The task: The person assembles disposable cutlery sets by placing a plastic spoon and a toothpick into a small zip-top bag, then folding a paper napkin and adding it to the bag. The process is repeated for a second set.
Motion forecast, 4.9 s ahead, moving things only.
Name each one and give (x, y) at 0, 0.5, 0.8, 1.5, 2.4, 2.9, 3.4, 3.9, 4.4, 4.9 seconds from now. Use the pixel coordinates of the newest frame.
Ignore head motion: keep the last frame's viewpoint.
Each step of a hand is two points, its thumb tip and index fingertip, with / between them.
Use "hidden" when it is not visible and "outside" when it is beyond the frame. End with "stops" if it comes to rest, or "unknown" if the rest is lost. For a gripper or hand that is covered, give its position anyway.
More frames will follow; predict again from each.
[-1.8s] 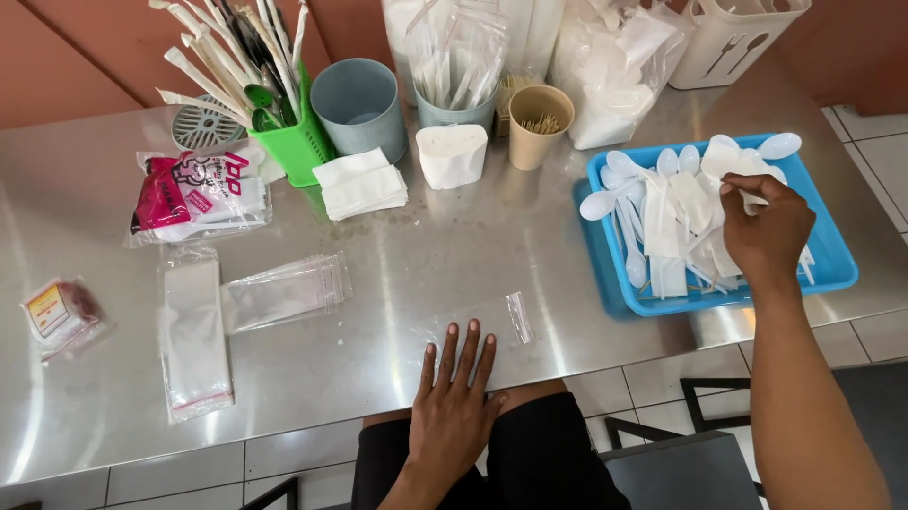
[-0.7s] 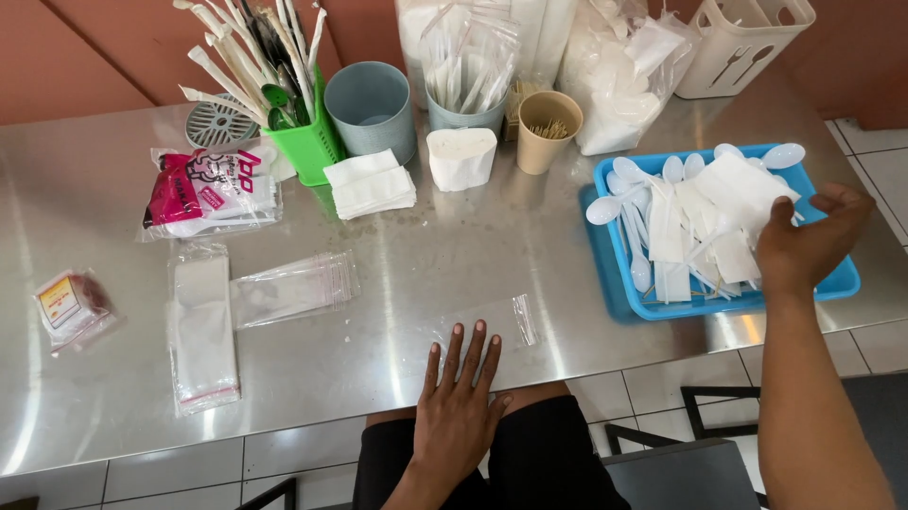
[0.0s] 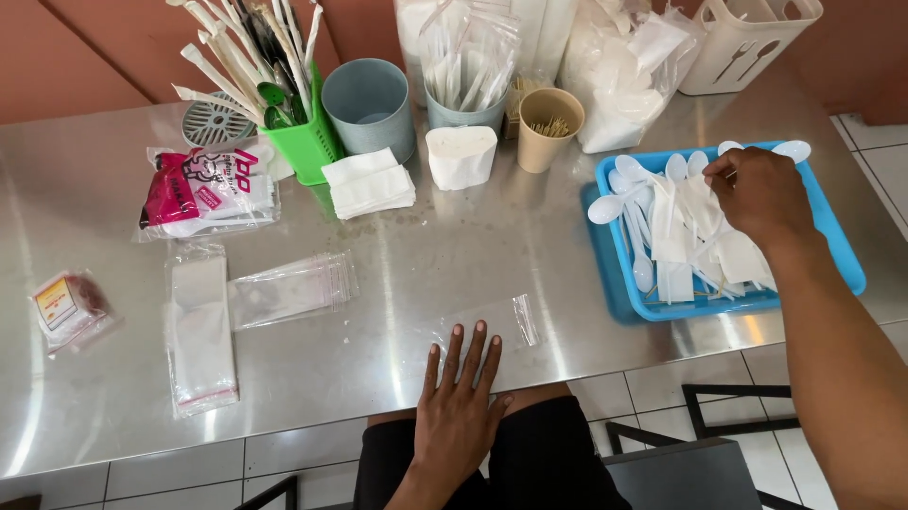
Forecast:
white paper napkin: (707, 190) (731, 178) (762, 142) (669, 118) (483, 228) (458, 212) (479, 222) (500, 276) (493, 232) (501, 233)
left hand: (514, 393)/(499, 337) (514, 393)/(499, 337) (512, 393)/(498, 337) (515, 401)/(492, 340) (451, 221)/(446, 219) (410, 194)/(414, 200) (372, 198)/(412, 191) (469, 228)/(500, 253) (485, 225)/(500, 222) (496, 245)/(501, 232)
right hand: (714, 176)/(708, 178) (765, 146)/(763, 147) (808, 113)/(832, 95) (693, 126)/(748, 102) (508, 222)/(500, 195) (501, 220)/(508, 198) (550, 197)/(557, 173) (523, 202)/(524, 183) (531, 197)/(500, 190) (507, 177)/(508, 174)

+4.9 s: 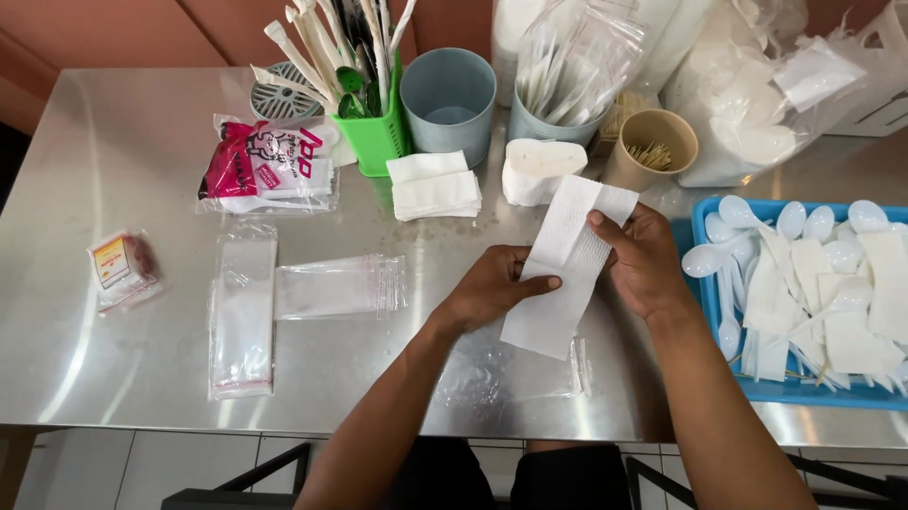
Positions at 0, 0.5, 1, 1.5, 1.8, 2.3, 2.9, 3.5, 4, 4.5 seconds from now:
white paper napkin: (567, 266) (575, 264) (598, 343) (604, 391) (603, 443) (634, 459) (617, 484) (597, 468) (609, 480) (598, 461)
left hand: (562, 281)/(567, 264) (544, 273)/(559, 292) (565, 354)/(583, 386) (592, 373)/(624, 409) (494, 348)/(606, 392) (631, 500)/(626, 497) (599, 459)/(625, 467) (598, 446)/(604, 436) (595, 449)/(598, 446) (561, 428)/(566, 428)
right hand: (588, 209)/(589, 204) (608, 196)/(587, 189) (638, 232)/(604, 209) (635, 279)/(581, 248) outside/(572, 447) (742, 417)/(638, 376) (654, 444)/(626, 400) (608, 455)/(608, 437) (644, 459)/(631, 451) (665, 459)/(635, 438)

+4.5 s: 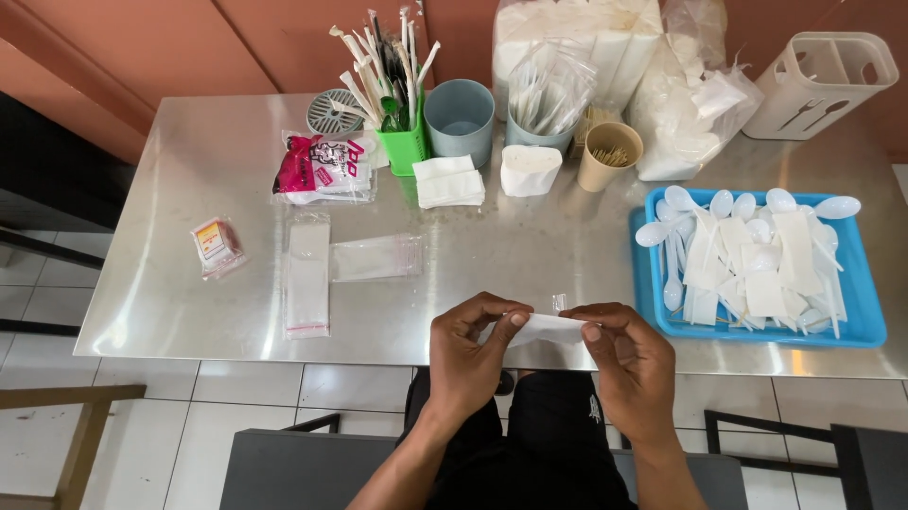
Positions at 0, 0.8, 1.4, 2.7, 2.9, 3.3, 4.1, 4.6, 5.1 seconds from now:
left hand: (525, 311)/(529, 314) (554, 333)/(556, 329) (549, 326)/(554, 322) (518, 315)/(527, 310) (509, 321)/(527, 311) (506, 320)/(528, 314) (490, 326)/(522, 339) (518, 316)/(529, 315) (517, 303)/(534, 306)
right hand: (585, 325)/(572, 321) (555, 341)/(561, 328) (566, 337)/(564, 340) (574, 332)/(572, 331) (583, 327)/(583, 329) (588, 327)/(589, 324) (582, 332)/(567, 312) (566, 329)/(572, 325) (552, 332)/(559, 314)

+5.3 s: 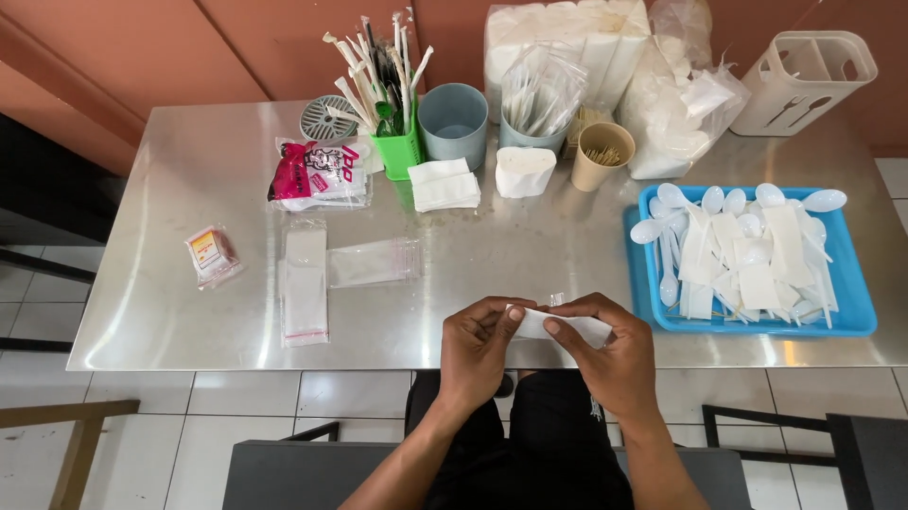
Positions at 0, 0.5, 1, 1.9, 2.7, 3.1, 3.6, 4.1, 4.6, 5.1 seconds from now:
white paper napkin: (558, 326) (530, 335) (522, 329) (538, 330) (527, 335) (538, 329) (572, 330) (612, 321) (577, 320) (554, 334)
small clear plastic bag: (543, 299) (543, 299) (543, 299) (543, 299) (543, 299) (543, 299) (543, 299) (543, 299) (523, 321) (515, 326)
left hand: (520, 307)/(534, 307) (539, 328)/(539, 321) (518, 312)/(518, 309) (494, 301)/(515, 305) (503, 312)/(512, 307) (515, 311)/(524, 309) (539, 314)/(546, 304) (519, 333)/(508, 297) (509, 334)/(508, 311) (504, 328)/(513, 311)
right hand: (545, 322)/(548, 314) (535, 335)/(539, 328) (571, 331)/(576, 321) (567, 330)/(569, 332) (563, 335)/(570, 329) (565, 344)/(561, 301) (572, 329)/(581, 322) (618, 325)/(626, 327) (593, 327)/(578, 320) (560, 328)/(558, 329)

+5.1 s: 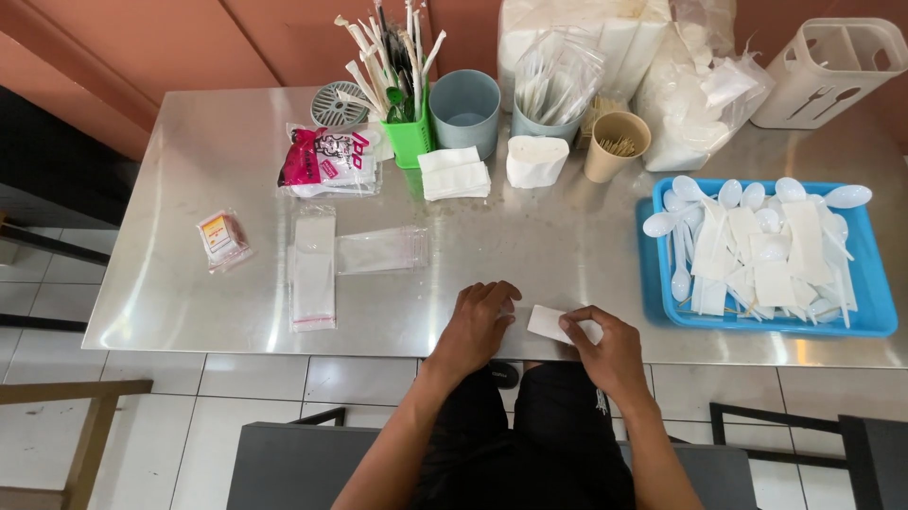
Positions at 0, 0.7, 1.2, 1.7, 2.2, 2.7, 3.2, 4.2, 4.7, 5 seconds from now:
white paper napkin: (559, 326) (567, 319) (554, 319) (568, 315) (611, 327) (598, 320) (591, 338) (554, 321) (543, 308) (538, 302)
small clear plastic bag: (516, 313) (503, 299) (462, 291) (451, 297) (448, 285) (457, 308) hidden (326, 372) (442, 381) (456, 358)
left hand: (508, 319)/(518, 302) (460, 290)/(458, 266) (512, 289)/(522, 290) (492, 282)/(501, 286) (476, 274)/(490, 277) (489, 280)/(502, 284) (510, 305)/(523, 307) (490, 296)/(504, 297) (532, 303)/(531, 311) (534, 304)/(542, 296)
right hand: (564, 321)/(562, 321) (587, 306)/(578, 314) (562, 308)/(562, 317) (575, 315)/(575, 306) (600, 325)/(618, 314) (584, 318)/(601, 311) (580, 337)/(600, 333) (558, 321)/(575, 307) (550, 314)/(572, 279) (551, 309)/(568, 270)

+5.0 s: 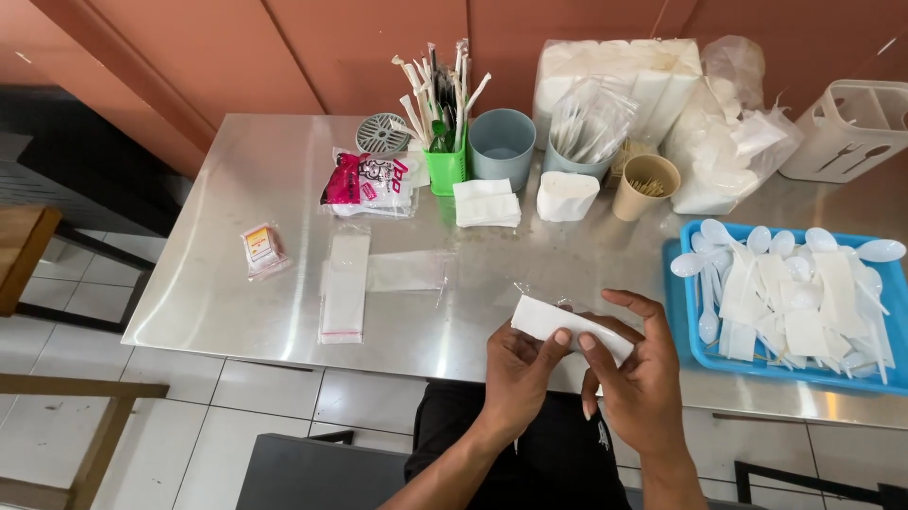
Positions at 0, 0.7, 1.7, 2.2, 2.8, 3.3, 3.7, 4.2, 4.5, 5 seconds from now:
white paper napkin: (570, 329) (557, 317) stops
small clear plastic bag: (565, 323) (529, 307) (559, 308) (565, 307) (558, 305) (562, 309) (568, 313) stops
left hand: (567, 330)/(574, 323) (515, 309)/(541, 294) (570, 312)/(585, 296) (529, 306)/(547, 289) (538, 306)/(559, 297) (546, 309)/(565, 296) (544, 309)/(564, 301) (544, 307)/(575, 309) (544, 307)/(568, 301) (543, 303)/(568, 299)
right hand: (584, 336)/(601, 300) (585, 332)/(626, 291) (601, 330)/(631, 281) (613, 336)/(644, 294) (613, 336)/(640, 288) (607, 340)/(641, 292) stops

